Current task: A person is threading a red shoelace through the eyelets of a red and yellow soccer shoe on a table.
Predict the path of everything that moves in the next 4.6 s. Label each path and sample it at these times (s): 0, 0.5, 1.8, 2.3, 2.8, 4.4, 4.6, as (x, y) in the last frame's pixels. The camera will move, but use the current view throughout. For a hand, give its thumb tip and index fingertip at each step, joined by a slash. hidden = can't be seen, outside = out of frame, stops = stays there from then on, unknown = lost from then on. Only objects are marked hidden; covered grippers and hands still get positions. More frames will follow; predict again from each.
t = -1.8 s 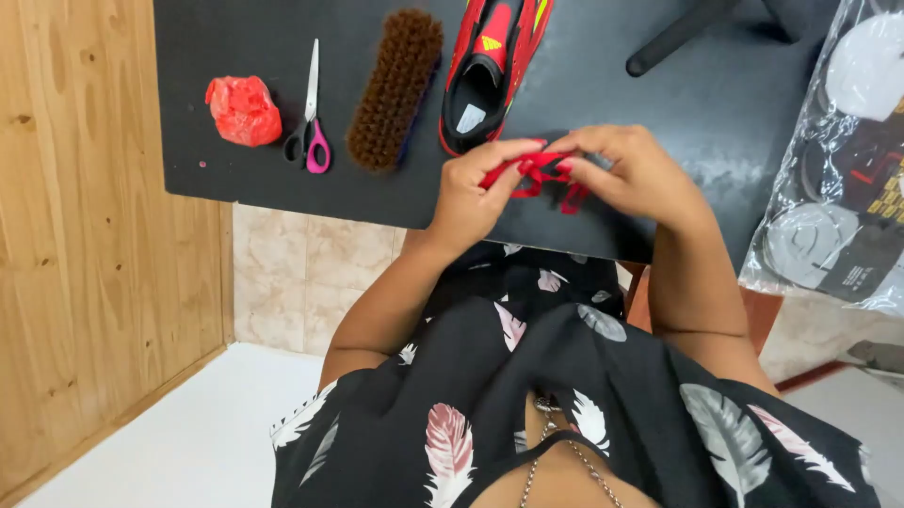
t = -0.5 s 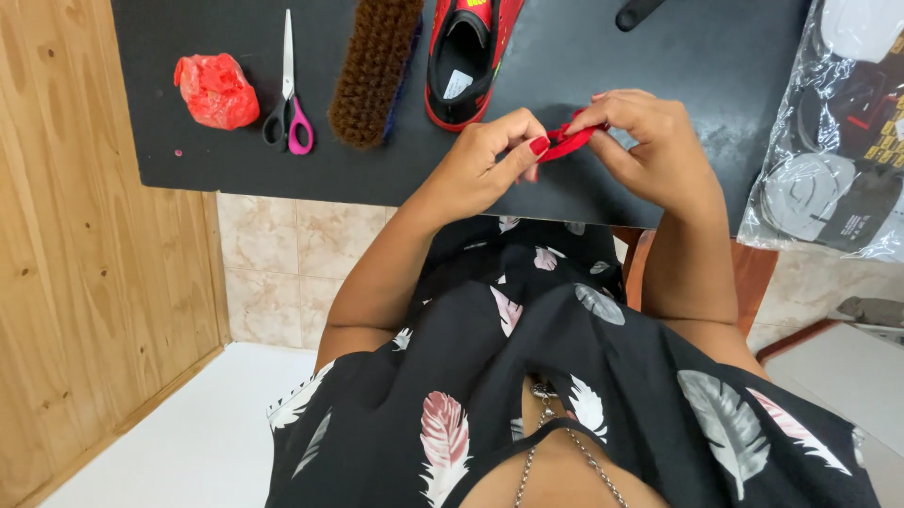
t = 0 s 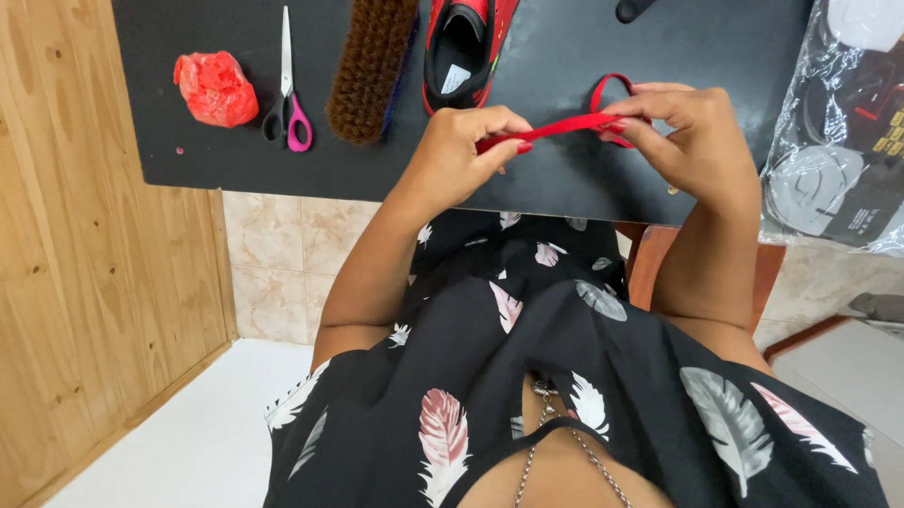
red shoelace: (572, 124) (621, 116) (647, 122) (565, 96) (561, 57) hidden outside
left hand: (528, 145)/(532, 144) (447, 142)/(439, 167) (198, 214)/(219, 218) (2, 160)/outside (90, 49)/(114, 33) unknown
right hand: (614, 116)/(602, 114) (801, 67)/(773, 61) unknown

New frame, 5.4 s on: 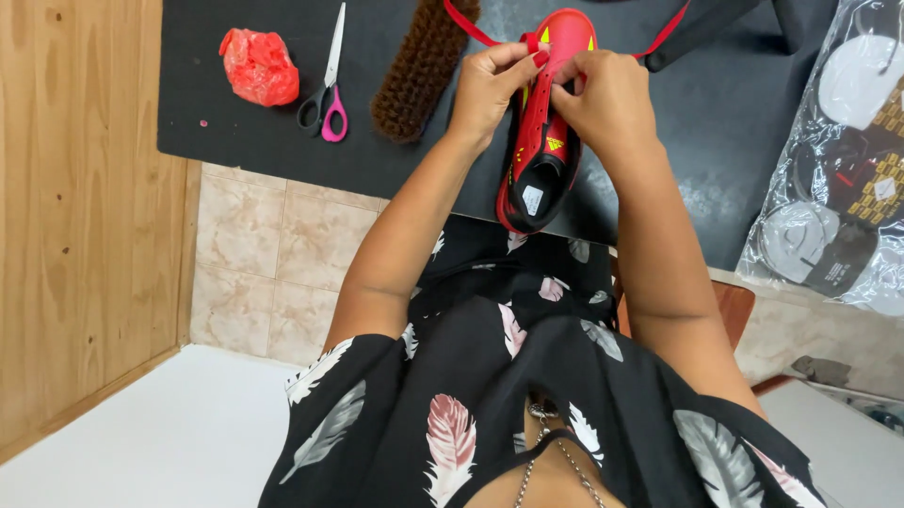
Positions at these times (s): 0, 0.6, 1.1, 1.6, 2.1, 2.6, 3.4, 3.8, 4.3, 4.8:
red shoelace: (477, 34) (631, 58) (641, 52) outside outside outside (599, 89) (595, 89) (647, 44) (621, 75)
left hand: (543, 57)/(548, 57) (545, 57)/(553, 55) (548, 63)/(532, 65) (550, 67)/(538, 77) (554, 88)/(544, 82) (547, 128)/(551, 71) outside outside/(713, 501) (625, 183)/(665, 155) (601, 168)/(587, 181)
right hand: (558, 92)/(557, 95) (549, 83)/(554, 88) (552, 82)/(556, 89) (556, 83)/(558, 85) (548, 90)/(557, 85) (588, 87)/(588, 84) (655, 134)/(653, 144) (652, 137)/(648, 144) (645, 174)/(645, 177) outside

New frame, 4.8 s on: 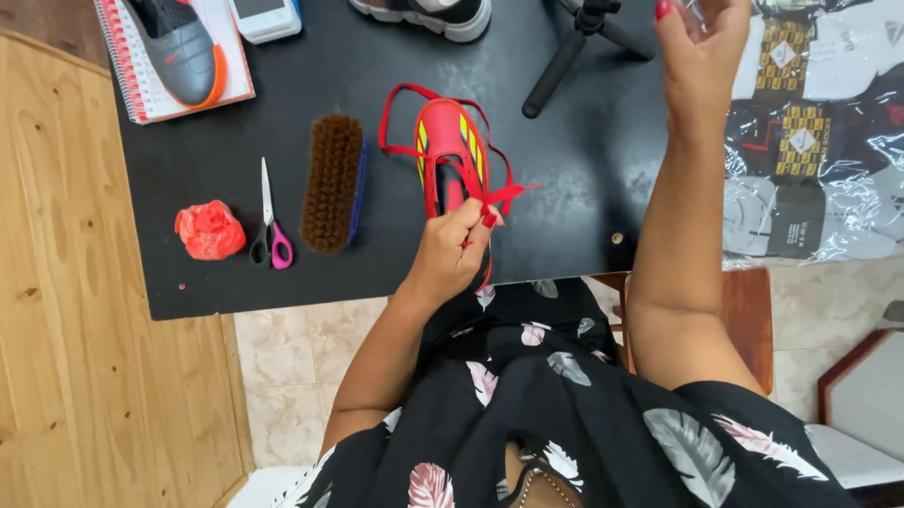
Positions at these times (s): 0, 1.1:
red shoelace: (473, 141) (472, 100)
left hand: (490, 219)/(485, 234) (491, 220)/(506, 223)
right hand: (659, 9)/outside outside

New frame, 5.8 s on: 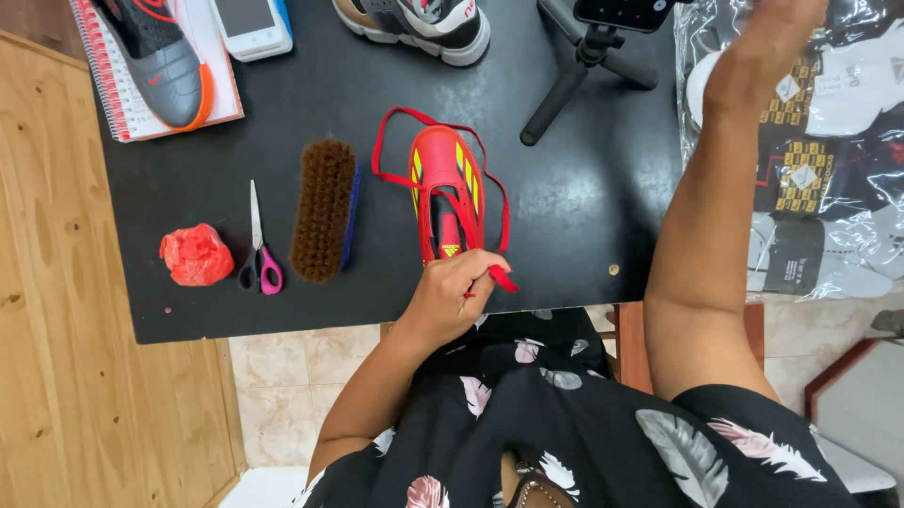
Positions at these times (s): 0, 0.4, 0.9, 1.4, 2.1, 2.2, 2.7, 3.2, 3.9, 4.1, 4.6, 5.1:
red shoelace: (469, 133) (463, 111) (438, 99) (440, 90) (437, 92) (435, 90) (428, 89) (430, 93) (434, 80) (450, 75) (481, 112) (490, 123)
left hand: (493, 267)/(505, 272) (461, 218)/(479, 222) (460, 184)/(465, 198) (462, 183)/(465, 198) (460, 180)/(465, 197) (460, 179)/(464, 196) (462, 179)/(462, 199) (464, 187)/(468, 197) (269, 208)/(312, 192) (169, 271)/(200, 252) (487, 231)/(490, 212) (501, 230)/(500, 240)

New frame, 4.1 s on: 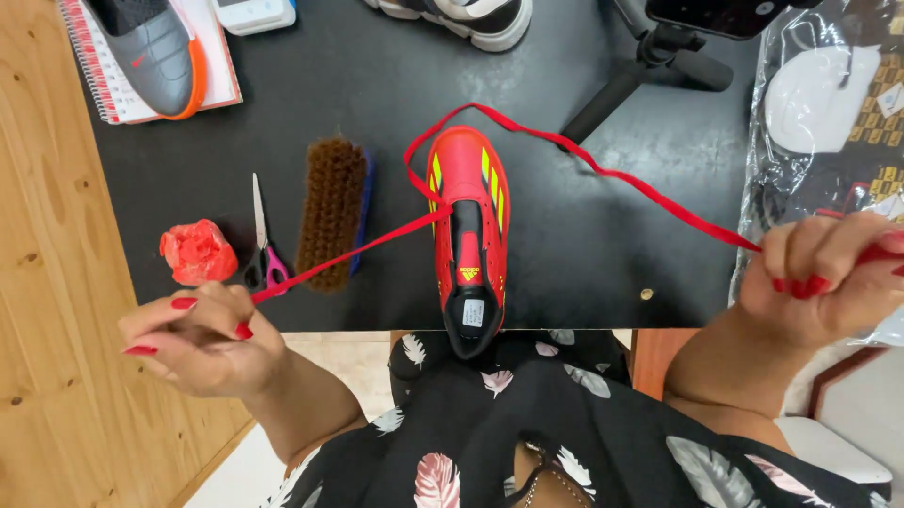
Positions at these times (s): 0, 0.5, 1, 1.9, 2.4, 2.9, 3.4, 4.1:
red shoelace: (487, 111) (520, 147) (529, 150) (516, 148) (516, 145) (493, 139) (497, 140) (501, 136)
left hand: (159, 334)/(195, 300) (518, 294)/(522, 263) (533, 279)/(530, 288) (471, 222)/(469, 218) (482, 212)/(480, 210) (480, 212)/(476, 209) (471, 206)/(469, 206) (475, 211)/(469, 212)
right hand: (893, 270)/(866, 256) (531, 278)/(510, 260) (550, 302)/(539, 283) (548, 210)/(551, 190) (490, 194)/(492, 181) (488, 196)/(489, 191) (484, 193)/(492, 194) (468, 246)/(484, 200)

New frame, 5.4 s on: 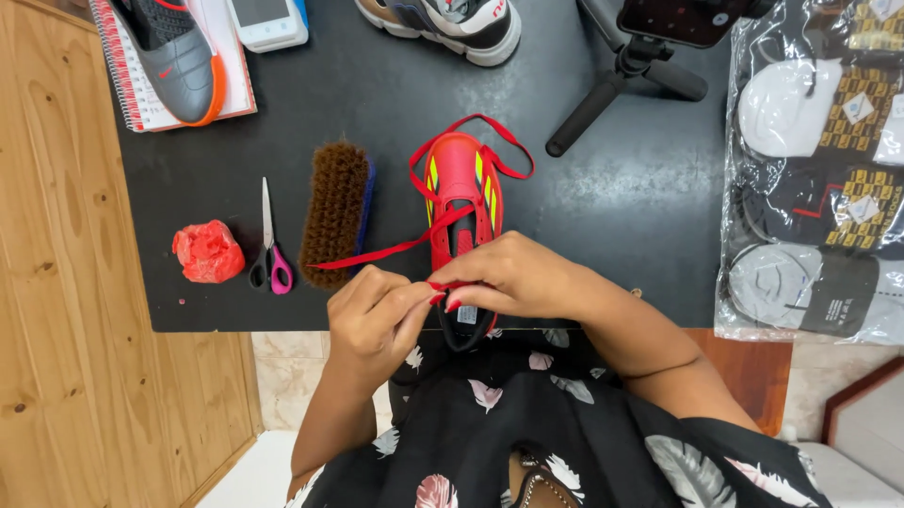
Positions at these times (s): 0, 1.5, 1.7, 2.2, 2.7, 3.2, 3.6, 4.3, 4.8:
red shoelace: (452, 216) (446, 217) (442, 218) (440, 214) (442, 213) (434, 215) (449, 220) stops
left hand: (427, 289)/(430, 292) (335, 288)/(356, 320) (398, 285)/(418, 298) (400, 256)/(409, 254) (353, 262)/(353, 252) (345, 291)/(355, 282) (433, 285)/(440, 276) (440, 302)/(454, 301) (455, 317)/(468, 318)
right hand: (446, 296)/(430, 283) (427, 267)/(419, 284) (431, 264)/(421, 279) (421, 277)/(418, 288) (422, 280)/(421, 290) (454, 249)/(445, 264) (450, 281)/(446, 295) (491, 189)/(483, 180) (482, 96)/(478, 94)

